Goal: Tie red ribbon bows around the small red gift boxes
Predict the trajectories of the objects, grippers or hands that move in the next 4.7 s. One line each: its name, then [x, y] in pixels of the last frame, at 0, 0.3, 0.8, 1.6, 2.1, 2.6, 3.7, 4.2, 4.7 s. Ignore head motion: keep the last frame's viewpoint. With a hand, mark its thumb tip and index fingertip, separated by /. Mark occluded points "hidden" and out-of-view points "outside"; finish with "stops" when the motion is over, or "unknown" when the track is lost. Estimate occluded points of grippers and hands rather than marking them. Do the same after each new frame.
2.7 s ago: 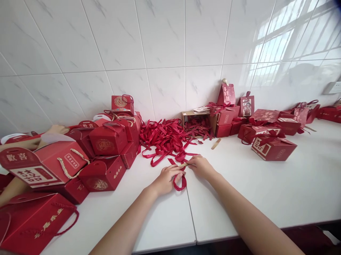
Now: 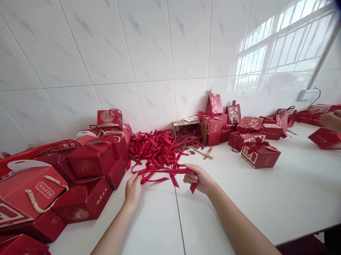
red satin ribbon: [165, 171] [174, 164] [173, 165] [183, 175] [186, 174] [211, 176] [219, 179] stops
red gift box with gold rope handle: [118, 144] [118, 144] [118, 144] [118, 144] [114, 145] [116, 145] [187, 170] stops
red gift box with round gold emblem: [109, 118] [109, 118] [109, 118] [109, 118] [109, 118] [109, 118] [109, 118] [111, 119] [135, 149]
left hand: [142, 175]/[145, 172] [143, 173]/[138, 183] [142, 172]/[134, 184] [123, 140]/[106, 135] [121, 147]/[102, 143] [119, 149]/[102, 139] [139, 145]/[131, 133] [121, 125]/[96, 113] [136, 162]/[111, 133]
right hand: [185, 164]/[196, 175] [201, 152]/[203, 161] [208, 153]/[209, 149] [206, 158]/[208, 153] [215, 155]/[218, 150] [239, 156]/[243, 151] [227, 157]/[231, 152] [215, 155]/[216, 149] [213, 157]/[214, 151]

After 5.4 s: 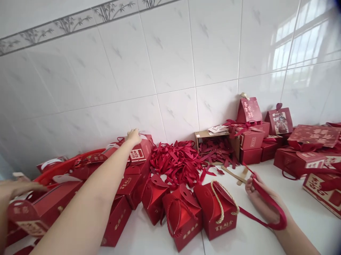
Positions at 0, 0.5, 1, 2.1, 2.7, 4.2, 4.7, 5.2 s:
red satin ribbon: [268, 225] [262, 217] [274, 198] outside outside outside outside hidden
red double-happiness gift box: [140, 151] [153, 166] [231, 254] outside outside outside outside hidden
red double-happiness gift box: [118, 150] [123, 170] [138, 246] [161, 254] [159, 232] stops
right hand: [254, 182]/[253, 172] [252, 177]/[255, 171] [298, 146]/[287, 143] outside/[264, 236] outside outside outside outside

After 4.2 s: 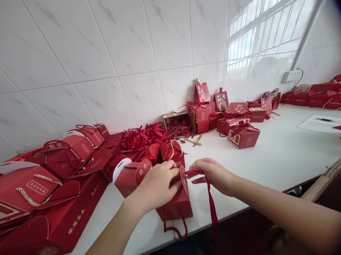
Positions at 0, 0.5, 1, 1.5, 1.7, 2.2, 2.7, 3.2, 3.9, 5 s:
red satin ribbon: [208, 188] [205, 188] [182, 194] [171, 194] [188, 201] [190, 200] [189, 205] [174, 175] [175, 176] [178, 161]
red double-happiness gift box: [175, 197] [176, 198] [164, 207] [161, 210] [162, 210] [165, 209] [164, 210] [170, 204] stops
left hand: [180, 180]/[182, 183] [178, 176]/[182, 174] [149, 148]/[153, 148] [150, 184]/[152, 181] [145, 185]/[151, 176] [142, 185]/[149, 177] [148, 178]/[149, 191] [131, 225]/[133, 235] [128, 213]/[126, 226] [135, 136]/[144, 133]
right hand: [192, 169]/[190, 174] [189, 171]/[190, 176] [165, 162]/[166, 177] [148, 173]/[163, 184] [161, 183]/[166, 194] [167, 186]/[173, 200] [163, 186]/[170, 198] [199, 189]/[194, 173] [209, 178]/[207, 175] [177, 142]/[180, 141]

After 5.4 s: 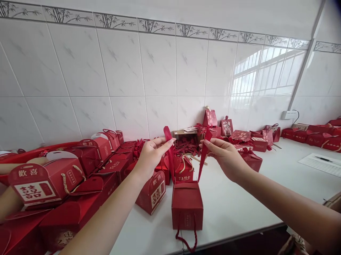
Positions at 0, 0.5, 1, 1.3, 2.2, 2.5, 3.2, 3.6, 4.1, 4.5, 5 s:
red satin ribbon: [202, 159] [204, 155] [193, 151] [186, 162] [189, 190] [187, 189] [187, 198] [190, 200] [189, 196] [188, 191] [185, 186]
red double-happiness gift box: [187, 206] [187, 206] [187, 206] [187, 206] [183, 205] [185, 204] [188, 214] [195, 227] [190, 209] [187, 208] [186, 206]
left hand: [175, 141]/[175, 140] [170, 138]/[173, 139] [193, 156]/[186, 146] [184, 157]/[184, 148] [148, 185]/[155, 188] [174, 193]/[174, 192] [175, 211]/[168, 213] [185, 199]/[182, 214] [185, 203]/[194, 199] [185, 199]/[188, 201] [177, 184]/[177, 187]
right hand: [205, 141]/[204, 146] [207, 135]/[206, 141] [193, 157]/[187, 158] [194, 164]/[184, 165] [227, 188]/[224, 186] [197, 188]/[196, 192] [215, 197]/[219, 203] [191, 184]/[196, 191] [187, 202]/[193, 203] [190, 195]/[197, 194] [197, 193]/[202, 192]

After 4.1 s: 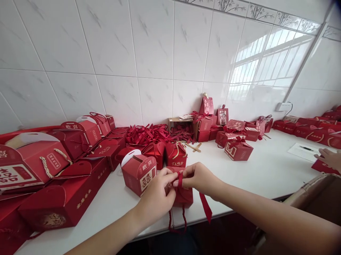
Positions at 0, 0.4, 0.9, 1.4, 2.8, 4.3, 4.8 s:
red satin ribbon: [180, 181] [178, 176] [176, 171] [176, 173] [231, 140] stops
red gift box with gold rope handle: [176, 154] [176, 154] [176, 154] [176, 154] [174, 158] [173, 164] [175, 166]
red double-happiness gift box: [180, 193] [177, 191] [177, 190] [176, 187] [230, 148] stops
red satin ribbon: hidden hidden hidden hidden hidden [211, 168] [202, 182]
left hand: [176, 187]/[184, 184] [176, 184]/[178, 185] [169, 169]/[168, 172] [161, 167]/[162, 172] [170, 195]/[169, 172] [169, 188]/[172, 182] [168, 164]/[172, 159]
right hand: [177, 186]/[184, 187] [181, 180]/[187, 178] [188, 178]/[193, 176] [194, 184]/[199, 184] [177, 142]/[180, 147] [201, 116]/[198, 118] [188, 152]/[188, 150]

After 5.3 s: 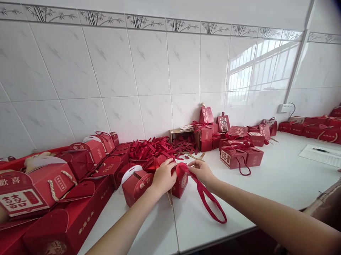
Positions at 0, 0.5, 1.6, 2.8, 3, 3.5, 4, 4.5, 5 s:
red gift box with gold rope handle: [178, 179] [178, 181] [179, 186] [197, 216] [197, 216] [197, 217] [197, 212] [197, 209] [196, 209]
red satin ribbon: [205, 195] [204, 195] [193, 162] [180, 193] [178, 193] [175, 193] [178, 195] [205, 195] [203, 193]
left hand: [175, 170]/[180, 165] [175, 168]/[181, 168] [169, 170]/[171, 176] [177, 200]/[174, 190] [176, 199]/[175, 190] [174, 187]/[175, 189] [141, 225]/[148, 224] [186, 191]/[180, 200] [167, 199]/[166, 209]
right hand: [187, 169]/[189, 168] [185, 170]/[188, 169] [198, 143]/[201, 146] [180, 195]/[189, 199] [179, 194]/[189, 198] [177, 195]/[183, 200] [203, 185]/[204, 182] [204, 193]/[220, 202] [218, 193]/[226, 200]

